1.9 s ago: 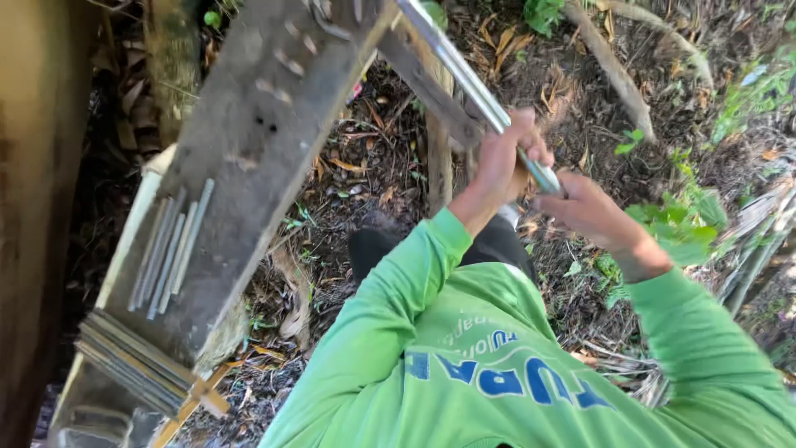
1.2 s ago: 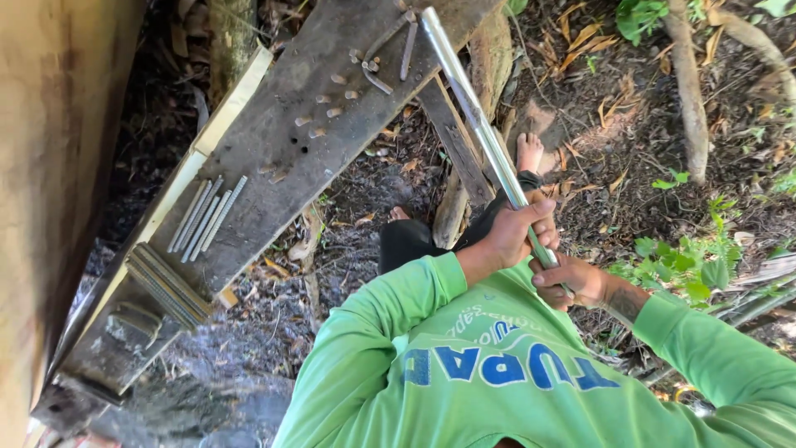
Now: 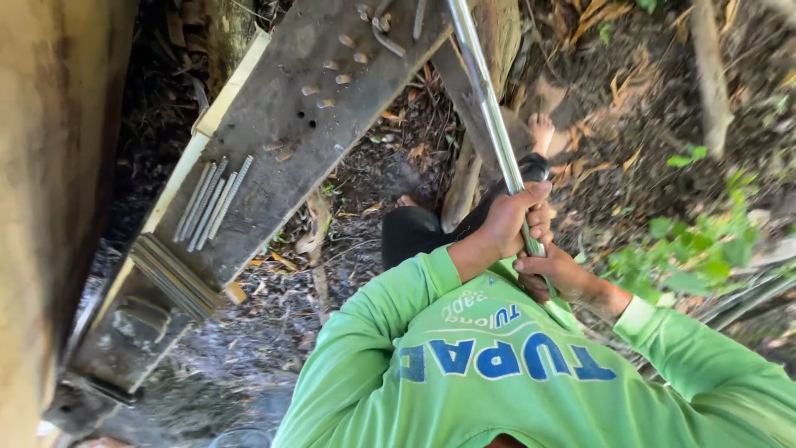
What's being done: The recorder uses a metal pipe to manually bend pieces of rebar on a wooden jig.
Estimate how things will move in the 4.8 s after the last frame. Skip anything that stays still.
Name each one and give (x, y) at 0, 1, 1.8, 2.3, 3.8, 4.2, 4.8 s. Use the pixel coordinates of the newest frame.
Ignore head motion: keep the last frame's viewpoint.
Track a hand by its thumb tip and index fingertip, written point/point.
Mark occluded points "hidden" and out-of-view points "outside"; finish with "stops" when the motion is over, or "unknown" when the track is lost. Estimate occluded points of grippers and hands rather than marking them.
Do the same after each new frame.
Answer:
shiny metal pipe: (501, 143) (489, 138) (294, 234) (308, 254) (383, 169) (377, 152) (386, 138)
left hand: (545, 184)/(535, 202) (537, 208)/(520, 219) (313, 290)/(332, 245) (342, 290)/(328, 252) (390, 248)/(369, 224) (396, 224)/(372, 202) (404, 197)/(386, 188)
right hand: (517, 265)/(532, 274) (498, 278)/(508, 280) (384, 73)/(377, 26) outside (396, 79)/(398, 54) (372, 113)/(382, 113) (379, 102)/(389, 101)

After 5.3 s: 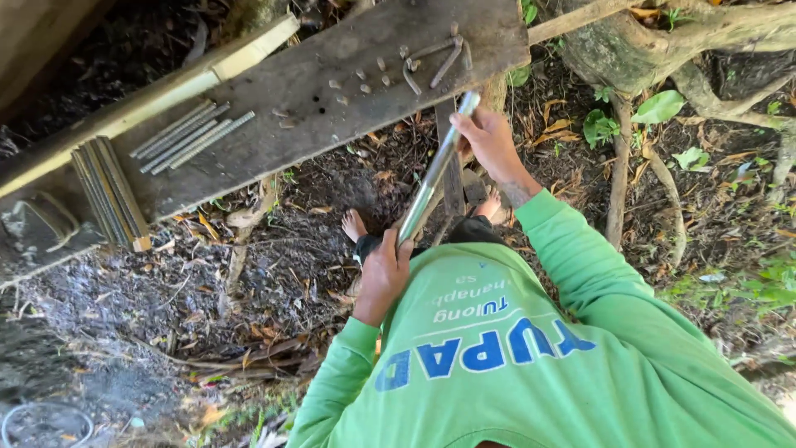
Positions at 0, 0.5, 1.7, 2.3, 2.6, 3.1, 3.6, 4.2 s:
shiny metal pipe: (433, 174) (456, 136) (413, 193) (405, 213) (404, 246) (391, 257) (375, 263) (393, 244)
U-shaped rebar piece: (432, 50) (432, 50) (436, 33) outside outside (163, 202) (168, 211) hidden
left hand: (409, 241)/(401, 227) (433, 202)/(424, 200) (416, 231)/(404, 233) (406, 235)/(391, 231) (411, 263)/(397, 257) (400, 268)/(392, 269) (384, 268)/(379, 273) (399, 262)/(389, 264)
right hand: (458, 118)/(457, 124) (474, 97)/(469, 112) (455, 30)/(445, 18) outside outside (114, 227)/(119, 220) (125, 213)/(135, 214) (268, 101)/(245, 84)

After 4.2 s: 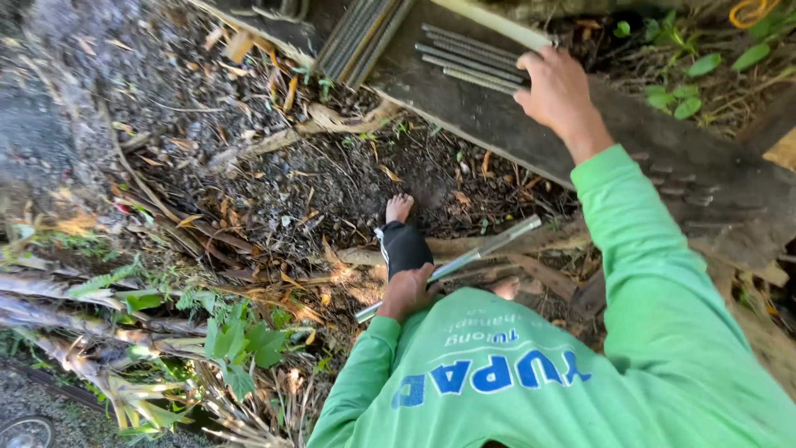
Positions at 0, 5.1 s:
shiny metal pipe: (450, 268) (559, 299)
left hand: (440, 283)/(429, 276) (512, 341)/(498, 335)

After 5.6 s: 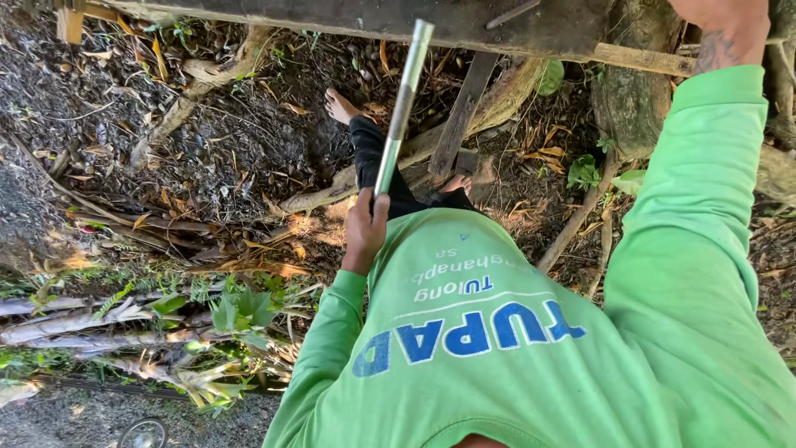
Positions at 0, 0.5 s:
right hand: (731, 55)/(732, 54) (676, 4)/(678, 8)

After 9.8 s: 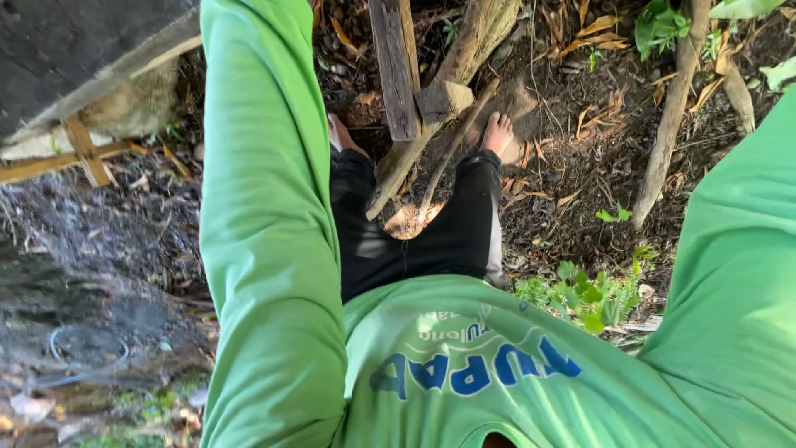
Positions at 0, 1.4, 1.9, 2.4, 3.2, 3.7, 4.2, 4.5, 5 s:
shiny metal pipe: hidden hidden hidden hidden (616, 25) (680, 88) (725, 41) (743, 26) (692, 31)

